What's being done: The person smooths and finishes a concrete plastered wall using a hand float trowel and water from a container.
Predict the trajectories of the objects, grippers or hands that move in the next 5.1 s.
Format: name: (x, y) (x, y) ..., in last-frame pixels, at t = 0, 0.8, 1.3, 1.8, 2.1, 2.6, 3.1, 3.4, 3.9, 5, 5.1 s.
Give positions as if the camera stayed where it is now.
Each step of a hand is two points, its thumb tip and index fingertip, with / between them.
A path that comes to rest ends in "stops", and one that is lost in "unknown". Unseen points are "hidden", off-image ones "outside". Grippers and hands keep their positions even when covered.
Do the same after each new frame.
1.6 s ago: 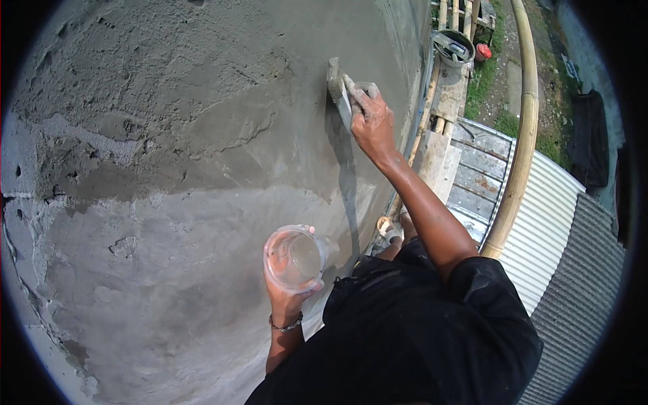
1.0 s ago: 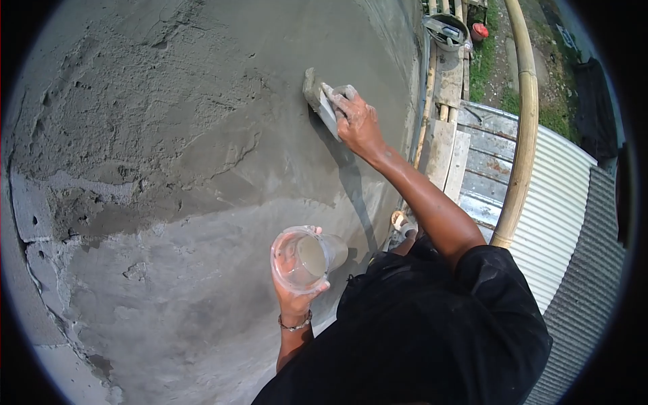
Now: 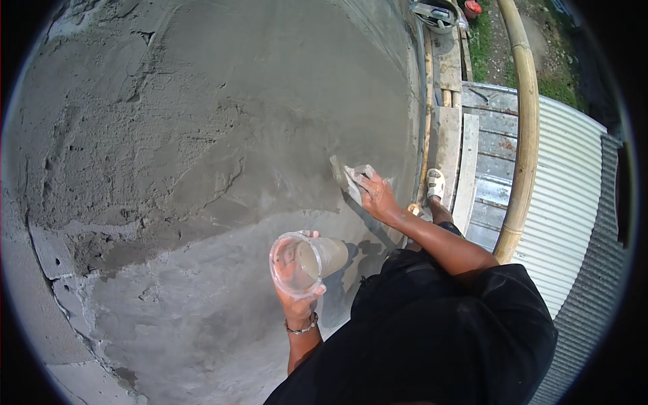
hand float trowel: (345, 179) (345, 170) (342, 219) (336, 171) (353, 210) (320, 225) (255, 108) (287, 219) (255, 162) (375, 86) (377, 81)
clear plastic cup: (306, 263) (313, 262) (318, 256) (308, 266) (296, 277) (295, 307) (296, 319) (304, 313) (300, 300) (127, 155) (121, 156)
right hand: (364, 193)/(350, 172) (363, 182)/(349, 162) (362, 214)/(345, 199) (357, 179)/(343, 163) (366, 212)/(352, 196) (330, 224)/(322, 213) (264, 106)/(246, 84) (313, 216)/(281, 205) (284, 170)/(249, 154) (377, 77)/(364, 77) (386, 72)/(372, 72)

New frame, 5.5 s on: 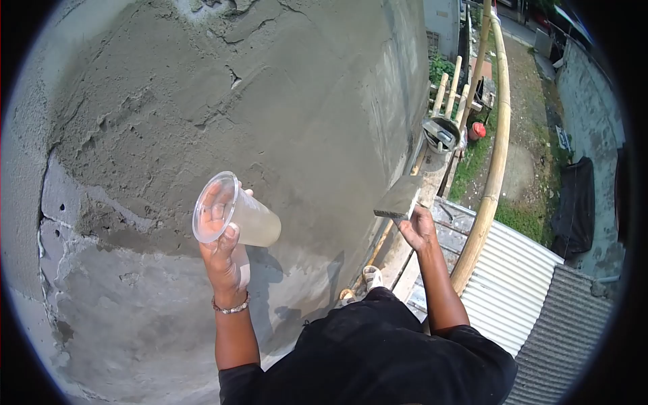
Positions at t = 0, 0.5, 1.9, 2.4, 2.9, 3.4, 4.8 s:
hand float trowel: (399, 198) (399, 201) (336, 194) (297, 258) (400, 233) (382, 221) (335, 241)
clear plastic cup: (236, 216) (240, 263) (248, 310) (252, 296) (266, 282) (267, 292) (214, 245)
left hand: (232, 229)/(222, 182) (246, 279)/(219, 236) (262, 334)/(240, 290) (257, 320)/(240, 284) (286, 299)/(253, 264) (285, 309)/(259, 275) (199, 240)/(209, 210)
right hand: (409, 202)/(399, 196) (406, 204)/(400, 196) (338, 197)/(342, 185) (308, 263)/(300, 245) (404, 232)/(398, 229) (388, 227)/(380, 223) (348, 249)/(336, 228)

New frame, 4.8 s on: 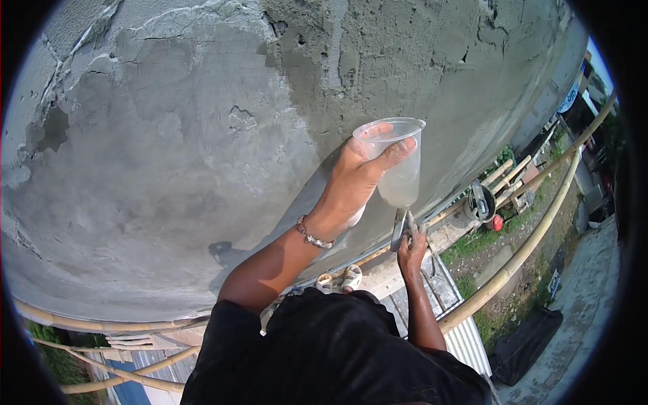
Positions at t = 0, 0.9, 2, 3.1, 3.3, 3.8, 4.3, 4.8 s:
hand float trowel: (399, 227) (405, 223) (354, 202) (358, 203) (374, 170) (389, 172) (408, 166) (354, 203)
clear plastic cup: (394, 160) (413, 130) (408, 133) (418, 143) (415, 146) (416, 154) (414, 162) (281, 151)
left hand: (411, 147)/(397, 127) (431, 100)/(430, 95) (419, 103)/(421, 91) (421, 106)/(425, 86) (409, 105)/(416, 86) (411, 111)/(420, 87) (404, 134)/(419, 92) (282, 160)/(266, 90)
right hand: (404, 240)/(408, 217) (409, 234)/(417, 218) (360, 215)/(362, 194) (366, 215)/(369, 192) (384, 185)/(389, 160) (393, 181)/(397, 158) (405, 186)/(416, 163) (360, 215)/(362, 191)

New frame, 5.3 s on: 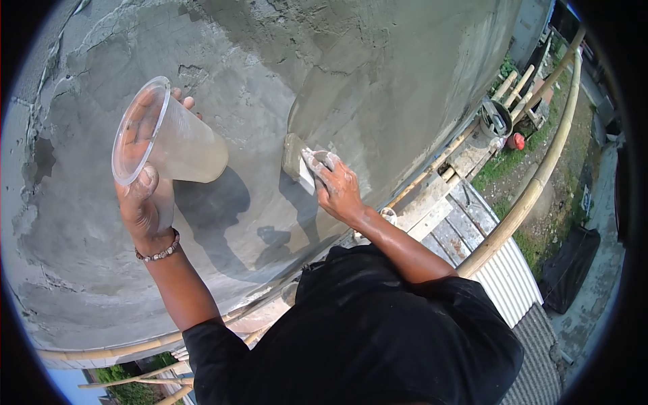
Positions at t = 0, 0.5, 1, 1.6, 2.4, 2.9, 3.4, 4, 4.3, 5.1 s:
hand float trowel: (300, 164) (324, 137) (366, 70) (394, 77) (325, 82) (384, 41) (303, 177) (317, 50) (299, 183) (349, 42)
clear plastic cup: (170, 138) (155, 199) (166, 206) (180, 182) (186, 180) (191, 174) (167, 184) (166, 224) (173, 216) (195, 197)
left hand: (160, 171)/(154, 93) (145, 233)/(137, 148) (153, 241)/(142, 153) (164, 213)/(156, 130) (168, 219)/(168, 130) (174, 218)/(174, 120) (161, 223)/(150, 139) (166, 257)/(153, 186) (169, 253)/(157, 173) (192, 238)/(179, 154)
right hand: (326, 175)/(315, 148) (341, 154)/(335, 125) (382, 89)/(381, 61) (402, 93)/(403, 70) (347, 112)/(344, 73) (395, 75)/(389, 35) (331, 180)/(308, 158) (322, 58)/(328, 28) (314, 178)/(305, 157) (348, 49)/(356, 20)

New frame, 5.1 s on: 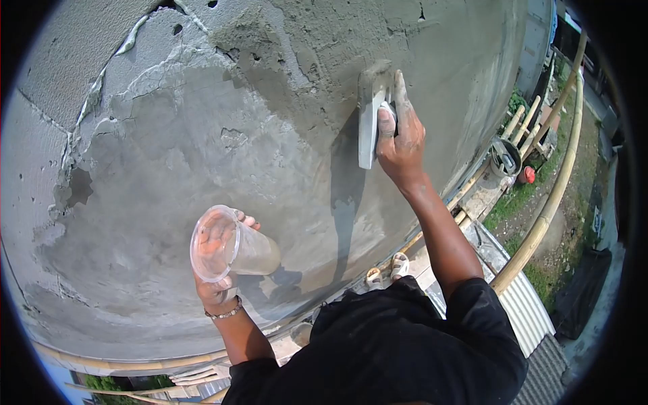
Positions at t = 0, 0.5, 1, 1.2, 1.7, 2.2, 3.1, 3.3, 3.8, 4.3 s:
hand float trowel: (373, 113) (379, 164) (322, 223) (427, 86) (337, 187) (337, 182) (444, 155) (442, 134) (436, 101) (397, 25)
clear plastic cup: (234, 247) (246, 237) (253, 224) (256, 228) (256, 217) (301, 106) outside outside outside outside
left hand: (232, 284)/(217, 206) (236, 275)/(223, 191) (243, 257)/(228, 180) (245, 265)/(234, 183) (244, 253)/(237, 167) (260, 69)/(298, 44) unknown
right hand: (371, 120)/(380, 92) (383, 165)/(388, 142) (328, 219)/(324, 199) (434, 81)/(433, 66) (346, 181)/(344, 158) (341, 171)/(337, 151) (455, 144)/(451, 126) (460, 124)/(453, 103) (458, 92)/(440, 80) (414, 13)/outside

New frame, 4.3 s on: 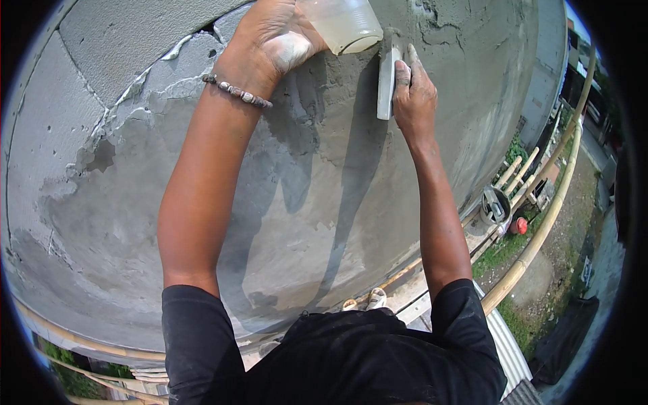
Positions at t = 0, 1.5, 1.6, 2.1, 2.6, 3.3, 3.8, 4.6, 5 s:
hand float trowel: (388, 74) (342, 56) (302, 101) (356, 19) (337, 160) (299, 194) (332, 137) (292, 229) (289, 172)
clear plastic cup: (344, 22) (168, 137) (161, 163) (165, 224) (178, 244) (169, 262) (168, 277) (194, 262) (189, 269)
left hand: outside (117, 121)/(169, 80) (113, 163)/(164, 106) (139, 246)/(164, 176) (155, 267)/(172, 199) (145, 279)/(158, 225) (145, 291)/(154, 243) (175, 280)/(182, 223) (170, 287)/(179, 231)
right hand: (402, 64)/(410, 49) (353, 50)/(357, 29) (320, 101)/(320, 77) (364, 1)/outside (340, 150)/(335, 126) (311, 189)/(305, 167) (346, 140)/(346, 120) (300, 223)/(297, 203) (300, 178)/(301, 157)

